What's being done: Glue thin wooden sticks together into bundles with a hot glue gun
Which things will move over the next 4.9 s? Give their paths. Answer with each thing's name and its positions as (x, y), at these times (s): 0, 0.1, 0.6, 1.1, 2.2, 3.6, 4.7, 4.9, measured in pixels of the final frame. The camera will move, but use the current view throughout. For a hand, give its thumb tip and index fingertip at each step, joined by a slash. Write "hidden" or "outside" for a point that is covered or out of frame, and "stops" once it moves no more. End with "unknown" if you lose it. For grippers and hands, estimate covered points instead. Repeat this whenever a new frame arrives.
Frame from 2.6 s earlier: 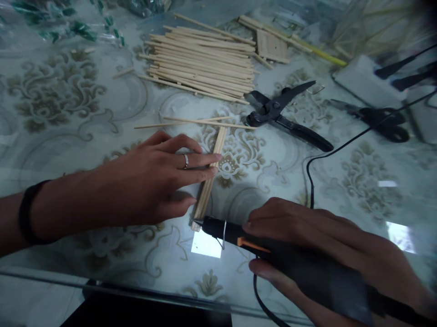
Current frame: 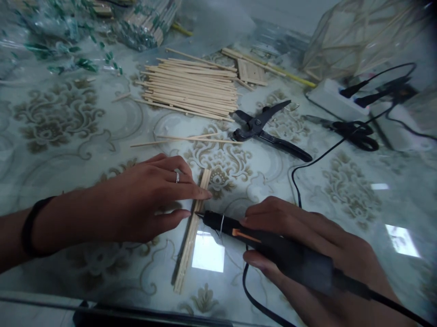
black hot glue gun: (270, 247) (270, 248) (269, 252) (270, 256) (270, 271) (272, 265) (277, 219) (286, 211)
glued bundle of wooden sticks: (193, 230) (193, 230) (193, 230) (193, 230) (193, 230) (191, 232) (163, 236) (163, 235)
left hand: (186, 204)/(208, 197) (186, 201)/(209, 197) (184, 200)/(197, 213) (185, 199)/(196, 214) (186, 200)/(200, 212) (182, 202)/(200, 212) (182, 221)/(209, 186) (182, 219)/(188, 199)
right hand: (245, 242)/(249, 242) (246, 242)/(248, 242) (249, 250)/(242, 244) (229, 257)/(228, 241) (245, 272)/(238, 259) (247, 258)/(249, 259) (254, 216)/(255, 210) (262, 208)/(261, 203)

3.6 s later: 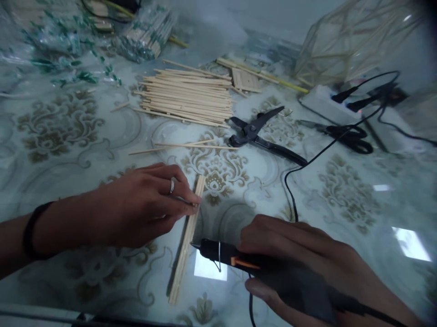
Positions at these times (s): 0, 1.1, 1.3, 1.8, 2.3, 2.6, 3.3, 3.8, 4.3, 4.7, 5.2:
black hot glue gun: (268, 271) (273, 224) (281, 216) (286, 218) (283, 221) (279, 214) (259, 214) (257, 222) (251, 249) (251, 254) (258, 257)
glued bundle of wooden sticks: (188, 238) (161, 242) (160, 241) (152, 234) (150, 232) (171, 223) (169, 238) (166, 243) (166, 242) (167, 244) (183, 242)
left hand: (179, 208)/(197, 218) (180, 227)/(205, 192) (180, 224)/(185, 205) (180, 217)/(182, 227) (162, 241)/(154, 228) (163, 222)/(154, 231) (184, 233)/(209, 186) (177, 196)/(203, 202) (178, 195)/(200, 200) (181, 197)/(193, 198) (184, 206)/(191, 194)
right hand: (244, 265)/(245, 265) (250, 221)/(251, 215) (258, 213)/(257, 208) (262, 214)/(260, 207) (260, 215)/(259, 210) (259, 212)/(259, 209) (242, 216)/(244, 207) (242, 225)/(242, 213) (239, 253)/(229, 236) (234, 259)/(223, 239) (248, 267)/(232, 240)

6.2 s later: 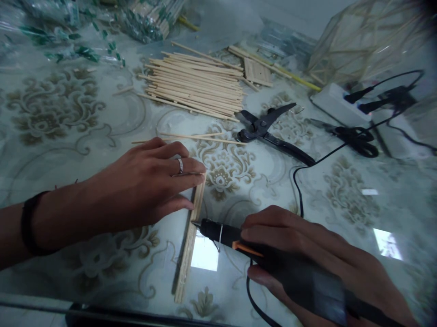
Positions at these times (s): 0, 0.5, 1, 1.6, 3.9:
black hot glue gun: (270, 262) (270, 266) (271, 272) (273, 280) (273, 291)
right hand: (236, 282)/(227, 246) (255, 283)/(241, 258) (248, 291)/(238, 255) (254, 291)/(240, 262) (235, 306)/(220, 284)

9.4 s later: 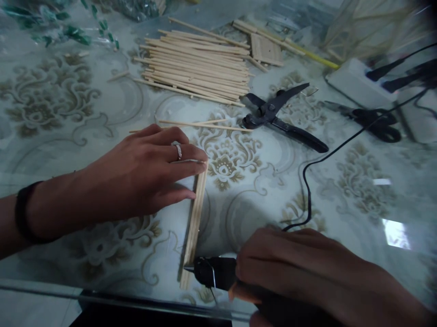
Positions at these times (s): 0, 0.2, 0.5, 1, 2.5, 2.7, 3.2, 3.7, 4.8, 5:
black hot glue gun: (273, 296) (274, 292) (276, 286) (281, 225) (279, 223) (276, 217) (276, 206) (283, 200) (273, 196) (272, 198)
glued bundle of wooden sticks: (194, 224) (193, 225) (194, 224) (194, 225) (187, 251) stops
left hand: (195, 186)/(202, 173) (194, 185)/(201, 172) (196, 187)/(201, 172) (193, 187)/(203, 171) (199, 212)/(220, 173) (203, 214)/(219, 172) (198, 207)/(216, 166) (201, 210)/(217, 161) (199, 209)/(219, 160) (199, 206)/(218, 161)

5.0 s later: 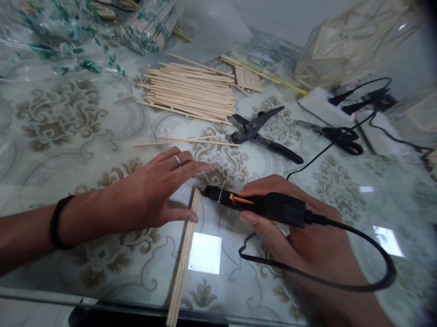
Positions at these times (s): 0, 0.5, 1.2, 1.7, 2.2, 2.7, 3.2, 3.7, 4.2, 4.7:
black hot glue gun: (254, 203) (254, 204) (254, 206) (254, 207) (253, 209) (253, 210) (253, 212) (255, 220) (255, 225) (251, 230)
left hand: (195, 213)/(211, 172) (194, 214)/(207, 172) (196, 216)/(208, 172) (199, 218)/(208, 176) (197, 214)/(207, 177) (198, 214)/(206, 181) (200, 210)/(206, 180) (201, 212)/(205, 180) (185, 181)/(200, 191) (186, 188)/(218, 183)
right hand: (239, 205)/(238, 205) (239, 207)/(238, 212) (240, 208)/(242, 213) (239, 210)/(242, 214) (239, 211)/(239, 212) (240, 212)/(238, 211) (244, 215)/(240, 214) (247, 221)/(243, 221) (248, 225)/(244, 226) (248, 229)/(239, 228)

